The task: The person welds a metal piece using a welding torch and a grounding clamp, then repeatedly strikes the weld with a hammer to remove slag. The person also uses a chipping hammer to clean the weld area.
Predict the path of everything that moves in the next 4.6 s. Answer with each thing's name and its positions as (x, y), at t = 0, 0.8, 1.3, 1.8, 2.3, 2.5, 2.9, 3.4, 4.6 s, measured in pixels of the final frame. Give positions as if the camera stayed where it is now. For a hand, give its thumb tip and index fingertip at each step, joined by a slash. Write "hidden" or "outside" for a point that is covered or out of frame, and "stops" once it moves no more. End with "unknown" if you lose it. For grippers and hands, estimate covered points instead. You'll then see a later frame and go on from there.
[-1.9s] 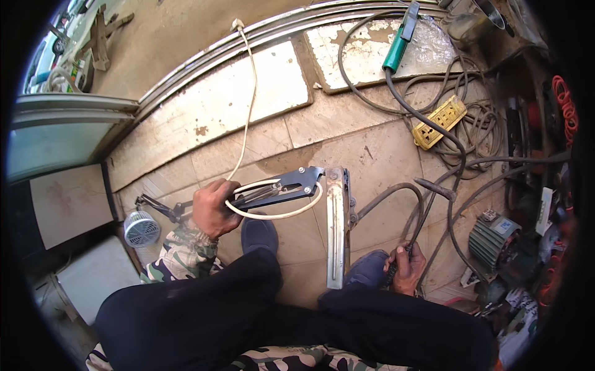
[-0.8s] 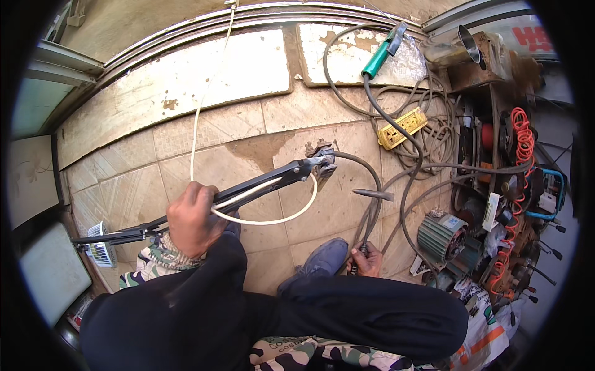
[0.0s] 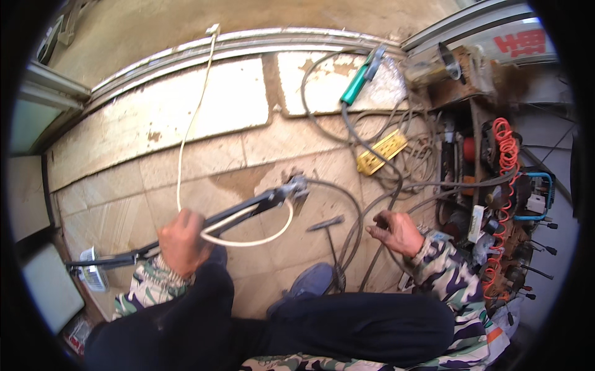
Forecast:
black swing-arm desk lamp with white cord: (221, 223) (219, 233) (219, 209) stops
green welding electrode holder with rod: (363, 77) (389, 76) (487, 173) (481, 215) (478, 236) (472, 233) (462, 240) (447, 246) (437, 245)
left hand: (210, 238)/(200, 224) (211, 246)/(206, 231) (210, 228)/(200, 212) (210, 228)/(200, 213) (214, 229)/(201, 217) stops
right hand: (369, 230)/(379, 224) (381, 78)/(381, 81) (450, 193)/(460, 177) (457, 241)/(466, 214) (441, 254)/(447, 238) (435, 260)/(444, 237) (426, 258)/(438, 248) (418, 263)/(428, 252) (416, 264)/(419, 248)

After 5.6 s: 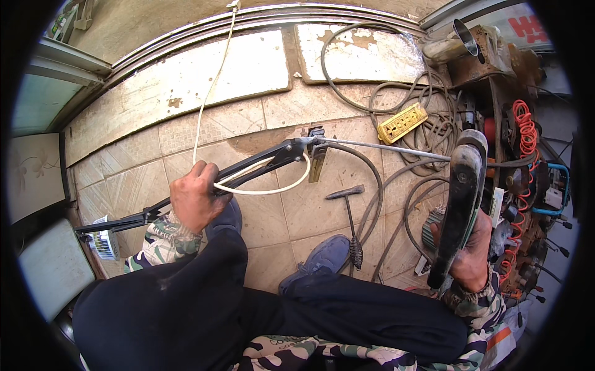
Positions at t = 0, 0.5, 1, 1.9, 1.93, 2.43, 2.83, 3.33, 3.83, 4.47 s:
green welding electrode holder with rod: (459, 206) (459, 206) (459, 206) (467, 205) (467, 205) (462, 207) (460, 206) (459, 206) (478, 197) (462, 204)
right hand: (438, 231)/(442, 211) (439, 232)/(440, 209) (439, 231)/(441, 210) (440, 226)/(452, 226) (440, 225)/(452, 224) (441, 232)/(444, 211) (437, 225)/(448, 217) (436, 226)/(446, 216) (442, 220)/(455, 217) (439, 231)/(444, 212)

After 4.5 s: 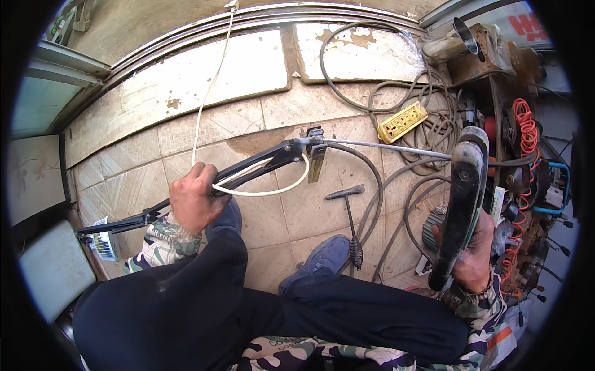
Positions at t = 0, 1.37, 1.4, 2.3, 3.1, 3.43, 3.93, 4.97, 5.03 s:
green welding electrode holder with rod: (462, 205) (473, 201) (472, 201) (459, 204) (476, 199) (466, 198) (459, 203) (478, 200) (479, 200)

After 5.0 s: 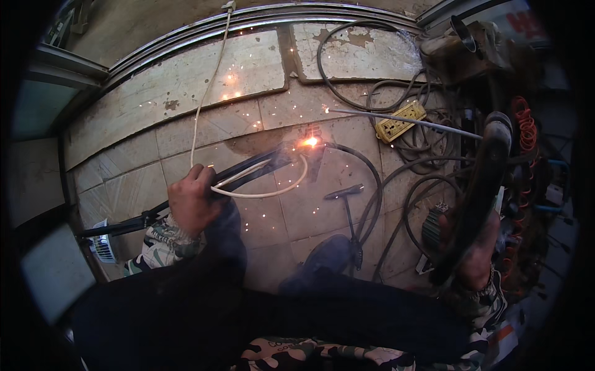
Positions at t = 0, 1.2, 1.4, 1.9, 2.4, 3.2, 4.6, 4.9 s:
black swing-arm desk lamp with white cord: (232, 175) (232, 176) (232, 176) (232, 176) (232, 176) (228, 175) (220, 171) (223, 174)
green welding electrode holder with rod: (478, 198) (456, 202) (455, 202) (466, 197) (469, 193) (455, 129) (366, 39) (366, 39)
right hand: (439, 222)/(451, 218) (433, 228)/(436, 209) (432, 229)/(436, 207) (433, 224)/(442, 212) (436, 219)/(447, 208) (433, 134)/(442, 134) (369, 180)/(379, 179) (349, 222)/(362, 219)

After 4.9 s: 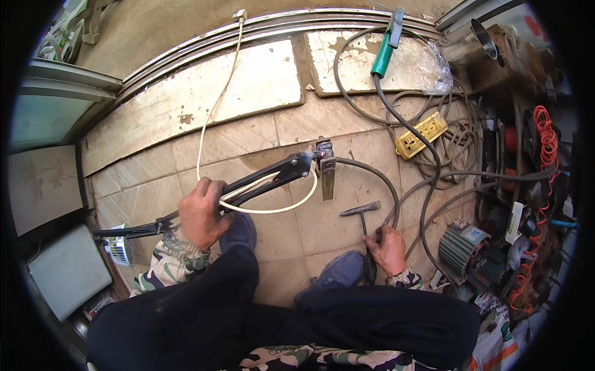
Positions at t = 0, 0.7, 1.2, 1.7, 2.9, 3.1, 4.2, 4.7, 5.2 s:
black swing-arm desk lamp with white cord: (239, 190) (260, 230) (254, 219) (238, 180) (210, 154) (212, 160) (223, 172) (218, 177) (221, 179)
metal grounding clamp: (326, 171) (335, 187) (332, 182) (316, 165) (277, 179) (268, 187) (275, 162) (277, 171) (272, 184)
chipping hammer with spring handle: (364, 229) (365, 227) (364, 227) (363, 227) (357, 250) (384, 251) (411, 188) (392, 186) (392, 189)
left hand: (232, 209)/(225, 187) (243, 246)/(240, 233) (239, 239)/(235, 220) (224, 198)/(219, 185) (198, 181)/(207, 154) (202, 177)/(209, 154) (215, 200)/(231, 179) (224, 204)/(224, 188) (212, 208)/(223, 192)
right hand: (366, 237)/(379, 234) (365, 239)/(373, 240) (364, 239)/(371, 240) (362, 245)/(368, 246) (350, 276)/(354, 278) (365, 275)/(369, 277) (399, 237)/(390, 236) (388, 230)/(378, 227) (387, 235)/(381, 229)

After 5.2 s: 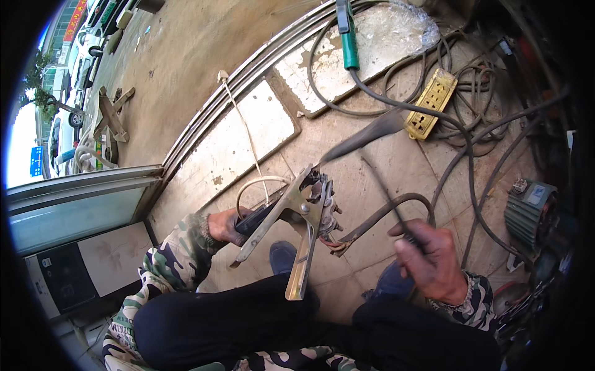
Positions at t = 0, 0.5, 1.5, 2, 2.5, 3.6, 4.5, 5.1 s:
black swing-arm desk lamp with white cord: (252, 222) (248, 228) (252, 231) (254, 227) (257, 232) (268, 210) (288, 228) (284, 231)
metal grounding clamp: (299, 213) (293, 229) (294, 240) (286, 235) (295, 238) (332, 208) (359, 199) (359, 203)
chipping hammer with spring handle: (384, 190) (386, 195) (373, 195) (367, 198) (365, 197) (474, 198) (450, 210) (450, 210)
left hand: (247, 247)/(258, 231) (250, 256)/(252, 239) (252, 257)/(263, 239) (254, 251)/(266, 237) (252, 253)/(268, 241) (268, 239)/(265, 225) (286, 247)/(274, 227) (280, 251)/(277, 229)
right hand: (397, 242)/(393, 235) (398, 245)/(394, 237) (390, 242)/(385, 230) (391, 242)/(390, 232) (389, 241)/(386, 233) (476, 220)/(476, 214) (354, 241)/(377, 218) (361, 230)/(377, 222)

